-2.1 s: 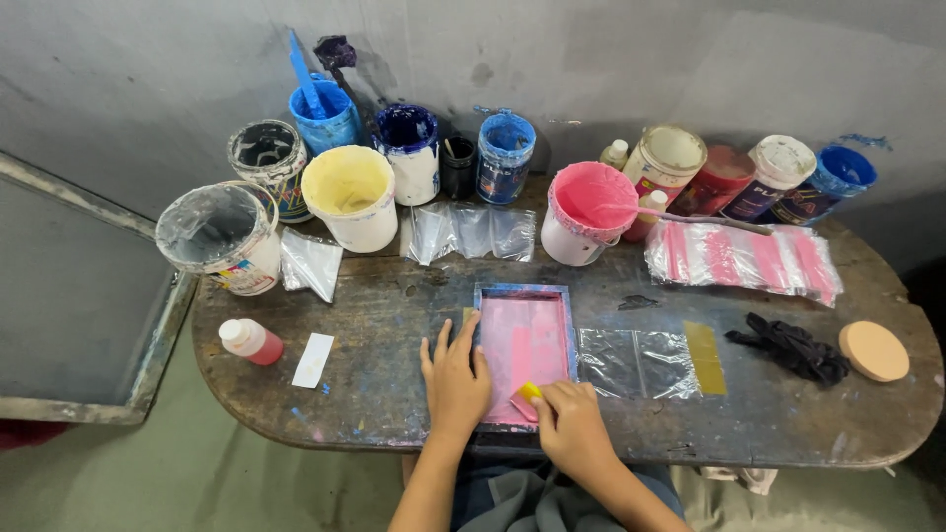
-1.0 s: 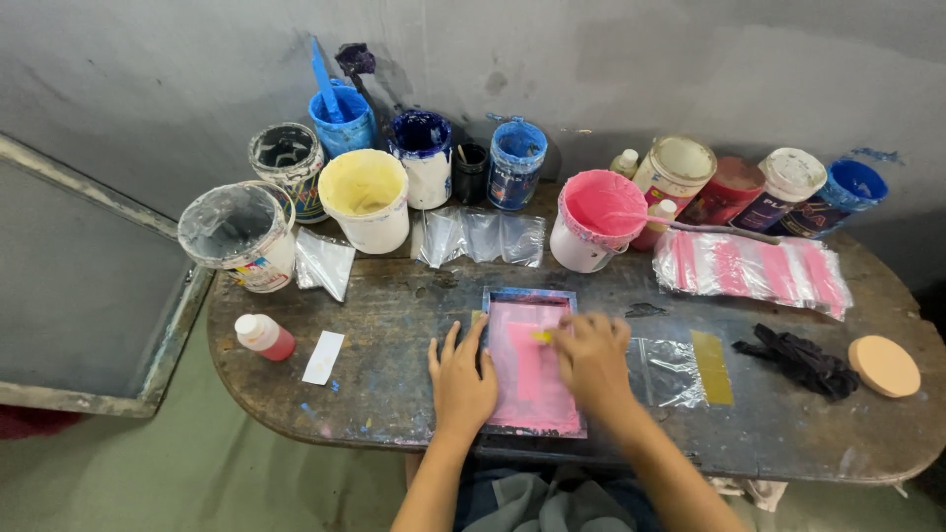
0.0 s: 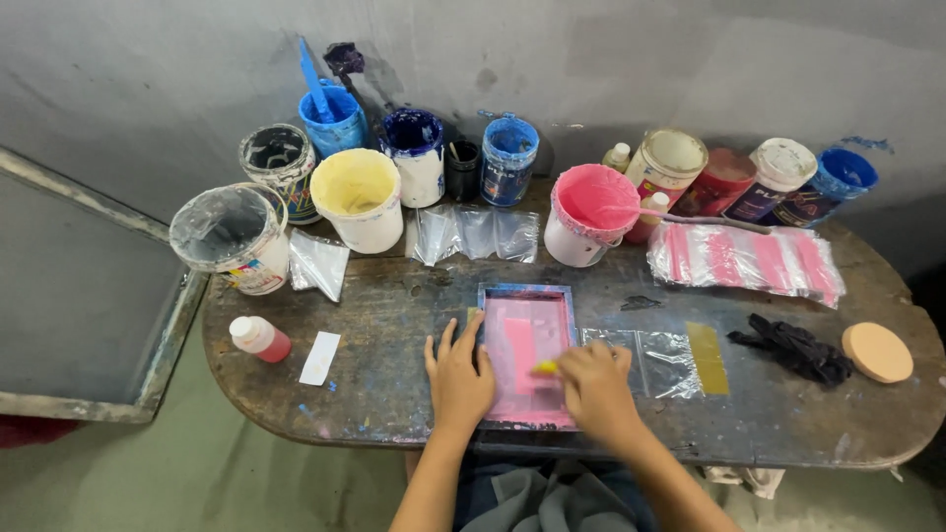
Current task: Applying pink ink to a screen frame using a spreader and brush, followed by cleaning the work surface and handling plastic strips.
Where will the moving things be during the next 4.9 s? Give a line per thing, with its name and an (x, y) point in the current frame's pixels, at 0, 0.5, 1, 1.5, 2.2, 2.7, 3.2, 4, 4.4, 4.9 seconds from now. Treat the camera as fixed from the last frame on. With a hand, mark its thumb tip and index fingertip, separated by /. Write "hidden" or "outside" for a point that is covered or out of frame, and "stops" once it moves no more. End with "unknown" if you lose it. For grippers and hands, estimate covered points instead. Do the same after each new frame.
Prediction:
small yellow squeegee: (547, 369) (520, 338) (532, 356) (514, 312) (529, 338) (530, 362) (534, 374) (501, 341) (507, 409) (521, 302)
right hand: (569, 376)/(542, 377) (542, 345)/(524, 337) (546, 363)/(540, 357) (524, 312)/(519, 310) (555, 345)/(536, 341) (558, 374)/(537, 365) (558, 380)/(532, 384) (524, 342)/(510, 342) (541, 407)/(519, 408) (539, 305)/(528, 303)

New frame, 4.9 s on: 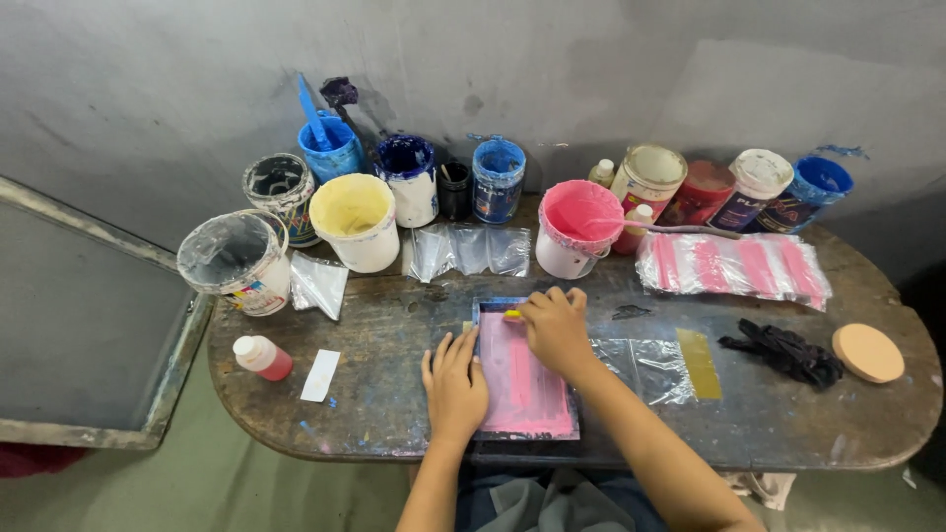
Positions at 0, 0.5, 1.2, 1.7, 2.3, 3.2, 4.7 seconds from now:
small yellow squeegee: (514, 315) (517, 411) (521, 317) (530, 423) (511, 317) (526, 310) (541, 374)
right hand: (532, 317)/(522, 316) (542, 411)/(527, 410) (544, 325)/(532, 321) (555, 422)/(537, 419) (538, 327)/(519, 320) (545, 317)/(537, 312) (561, 375)/(548, 375)

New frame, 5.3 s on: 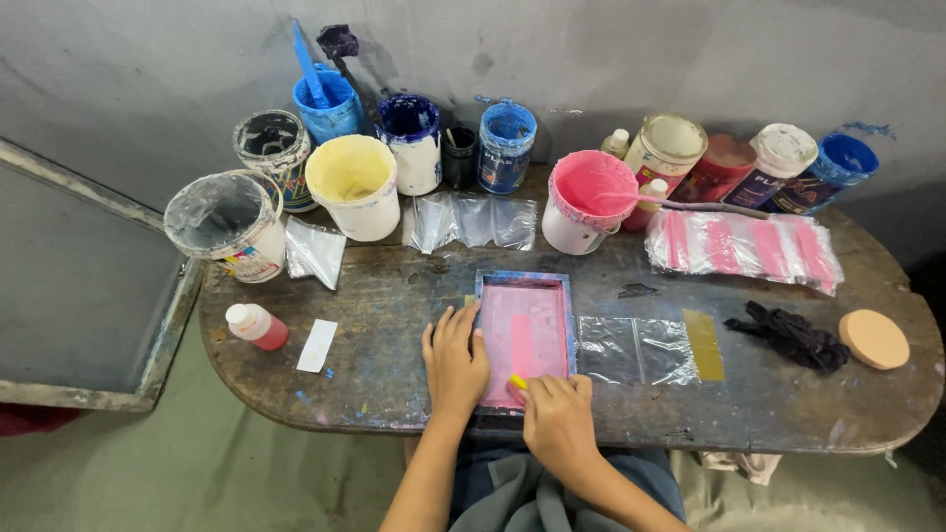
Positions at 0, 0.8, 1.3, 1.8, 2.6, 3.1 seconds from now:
small yellow squeegee: (517, 386) (514, 338) (525, 314) (523, 374) (500, 344) (504, 316)
right hand: (529, 391)/(529, 403) (528, 345)/(520, 337) (539, 320)/(536, 315) (549, 380)/(532, 371) (517, 347)/(509, 343) (515, 321)/(514, 317)

